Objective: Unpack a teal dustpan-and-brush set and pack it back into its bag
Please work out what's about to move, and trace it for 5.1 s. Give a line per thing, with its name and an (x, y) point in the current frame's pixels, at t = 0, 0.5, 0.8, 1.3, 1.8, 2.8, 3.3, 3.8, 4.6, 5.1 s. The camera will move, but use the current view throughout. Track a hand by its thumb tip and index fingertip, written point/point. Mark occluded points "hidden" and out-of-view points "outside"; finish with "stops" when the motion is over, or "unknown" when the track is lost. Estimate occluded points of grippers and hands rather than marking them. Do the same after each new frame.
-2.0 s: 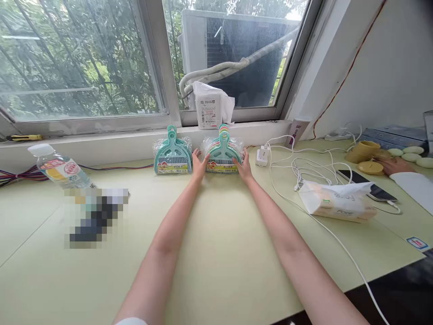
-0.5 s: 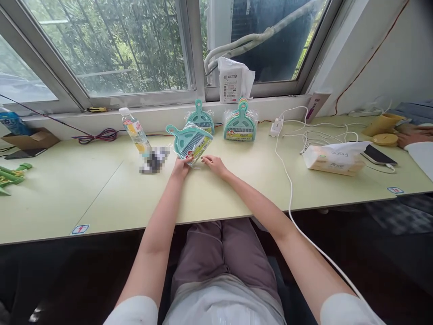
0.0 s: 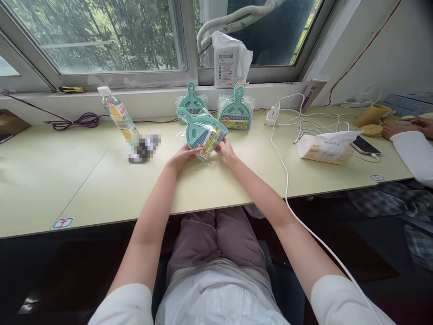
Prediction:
teal dustpan: (204, 134) (204, 135) (205, 141) (206, 142) (218, 133) (198, 139) (207, 145) (216, 154) (207, 146) (196, 153)
small teal hand brush: (202, 133) (203, 134) (203, 140) (204, 141) (216, 132) (197, 139) (207, 146) (215, 153) (228, 152) (235, 152)
clear plastic bag: (204, 135) (203, 136) (199, 140) (197, 140) (158, 131) (163, 133) stops
colorful paper label card: (210, 143) (211, 143) (213, 145) (213, 145) (223, 136) (235, 128) (258, 141) stops
left hand: (201, 150)/(202, 141) (195, 138)/(201, 139) (178, 137)/(184, 137) (188, 143)/(187, 144) (154, 147)/(138, 142) (184, 137)/(189, 140) (193, 140)/(198, 143) (204, 145)/(203, 153) (193, 141)/(195, 148) (181, 147)/(183, 147)
right hand: (214, 142)/(217, 137) (213, 140)/(218, 134) (215, 142)/(218, 135) (217, 140)/(219, 134) (229, 136)/(231, 130) (238, 131)/(237, 131) (245, 134)/(246, 132) (213, 141)/(214, 145) unknown

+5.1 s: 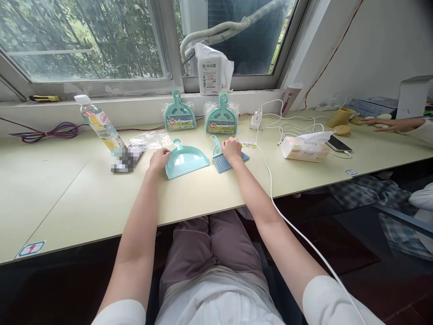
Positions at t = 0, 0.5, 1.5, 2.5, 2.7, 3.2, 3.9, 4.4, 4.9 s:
teal dustpan: (185, 160) (185, 160) (201, 154) (214, 159) (214, 159) (214, 158) (214, 157) (205, 155) (190, 151)
small teal hand brush: (224, 156) (224, 158) (213, 161) (214, 159) (214, 159) (214, 158) (214, 157) (205, 155) (190, 151)
left hand: (169, 154)/(171, 154) (167, 152)/(169, 156) (190, 155)/(188, 164) (191, 159)/(196, 157) (191, 159)/(197, 158) (192, 158)/(198, 157) (191, 159)/(197, 160) (188, 145)/(183, 132) (179, 145)/(180, 148)
right hand: (224, 142)/(225, 146) (217, 153)/(221, 150) (207, 153)/(210, 153) (203, 159)/(204, 156) (203, 158)/(204, 156) (204, 158)/(205, 155) (204, 159)/(206, 156) (199, 149)/(201, 148) (220, 141)/(219, 136)

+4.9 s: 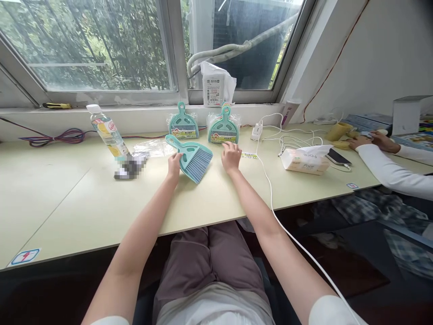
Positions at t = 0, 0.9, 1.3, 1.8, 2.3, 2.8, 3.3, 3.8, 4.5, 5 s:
teal dustpan: (193, 160) (186, 158) (190, 159) (190, 159) (187, 153) (186, 154) (194, 156) (198, 153) stops
small teal hand brush: (193, 160) (186, 158) (190, 159) (189, 159) (187, 152) (186, 153) (192, 155) (197, 152) stops
colorful paper label card: (246, 154) (209, 166) (220, 143) (198, 165) (204, 159) (211, 152) (208, 155) (206, 157) (204, 156) (203, 155)
left hand: (183, 155)/(183, 157) (176, 155)/(173, 154) (182, 157)/(177, 155) (183, 158)/(175, 152) (185, 158)/(175, 153) (187, 162)/(176, 152) (198, 160)/(187, 157) (206, 166)/(192, 154) (203, 163)/(190, 152) (202, 162)/(193, 155)
right hand: (222, 151)/(221, 146) (204, 166)/(205, 160) (221, 142)/(217, 140) (191, 164)/(196, 151) unknown

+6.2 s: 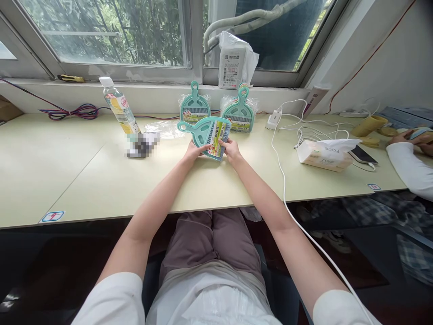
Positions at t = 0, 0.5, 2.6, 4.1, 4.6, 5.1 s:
teal dustpan: (210, 136) (215, 136) (214, 139) (217, 130) stops
small teal hand brush: (208, 135) (213, 135) (213, 139) (215, 129) stops
clear plastic bag: (163, 131) (163, 130) (182, 130) (199, 122) stops
left hand: (213, 144)/(204, 137) (187, 144)/(183, 136) (183, 142)/(188, 135) (208, 138)/(207, 130) (214, 139)/(211, 129) (211, 144)/(204, 131)

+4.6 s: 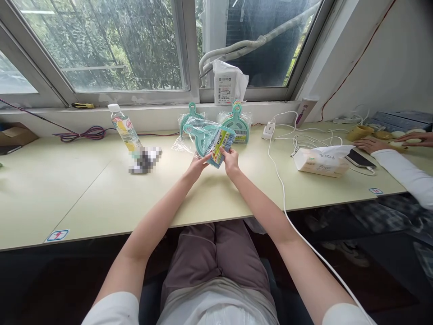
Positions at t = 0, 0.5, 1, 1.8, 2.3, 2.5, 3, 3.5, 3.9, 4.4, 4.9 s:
teal dustpan: (212, 142) (212, 143) (215, 144) (210, 140) (212, 140) (212, 142) (213, 140) (213, 142) (211, 142) (212, 142) (202, 143)
small teal hand brush: (211, 141) (210, 142) (214, 143) (209, 139) (210, 139) (211, 141) (212, 139) (212, 141) (210, 141) (210, 141) (202, 141)
clear plastic bag: (196, 135) (196, 137) (200, 138) (202, 134) (206, 137) (207, 139) (210, 138) (211, 142) (210, 142) (211, 143) (202, 146)
colorful paper label card: (219, 146) (217, 147) (220, 148) (218, 145) (218, 146) (218, 147) (218, 146) (218, 148) (217, 149) (218, 149) (206, 149)
left hand: (212, 153)/(209, 143) (210, 157)/(203, 146) (215, 154)/(208, 145) (209, 151)/(214, 149) (215, 154)/(216, 149) (218, 157)/(218, 152) (209, 153)/(209, 144) (213, 156)/(211, 152) (211, 156)/(207, 152) (210, 156)/(206, 151) (196, 153)/(198, 148)
right hand: (219, 146)/(221, 146) (217, 147)/(220, 147) (220, 147)/(222, 147) (217, 145)/(220, 143) (218, 145)/(220, 144) (218, 146)/(221, 146) (219, 147)/(221, 145) (219, 149)/(221, 147) (218, 150)/(220, 147) (219, 150)/(219, 147) (233, 149)/(233, 137)

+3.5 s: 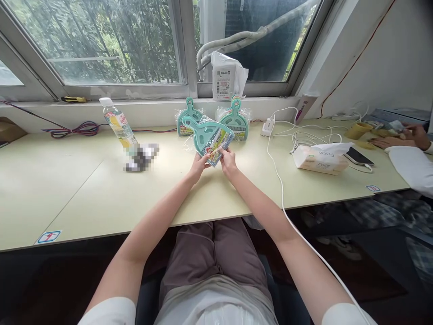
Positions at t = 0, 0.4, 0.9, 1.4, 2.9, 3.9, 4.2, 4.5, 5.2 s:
teal dustpan: (211, 139) (209, 139) (210, 139) (200, 140) (201, 144) stops
small teal hand brush: (210, 138) (208, 138) (208, 138) (199, 138) (200, 142) (200, 144) stops
clear plastic bag: (209, 139) (208, 139) (209, 140) (200, 143) (200, 144) stops
colorful paper label card: (216, 145) (215, 146) (216, 146) (204, 147) (204, 148) (203, 153) (205, 153) stops
left hand: (212, 154)/(208, 149) (209, 154)/(205, 149) (208, 154)/(204, 149) (193, 150)/(196, 145) (188, 151)/(193, 149) (190, 153)/(196, 149) (193, 155)/(200, 152) stops
right hand: (217, 146)/(219, 144) (217, 148)/(218, 144) (217, 147)/(218, 144) (232, 146)/(232, 134) (234, 133)/(221, 134) (216, 144)/(217, 147) (217, 145)/(220, 148) (217, 147)/(220, 149) (217, 149)/(218, 145)

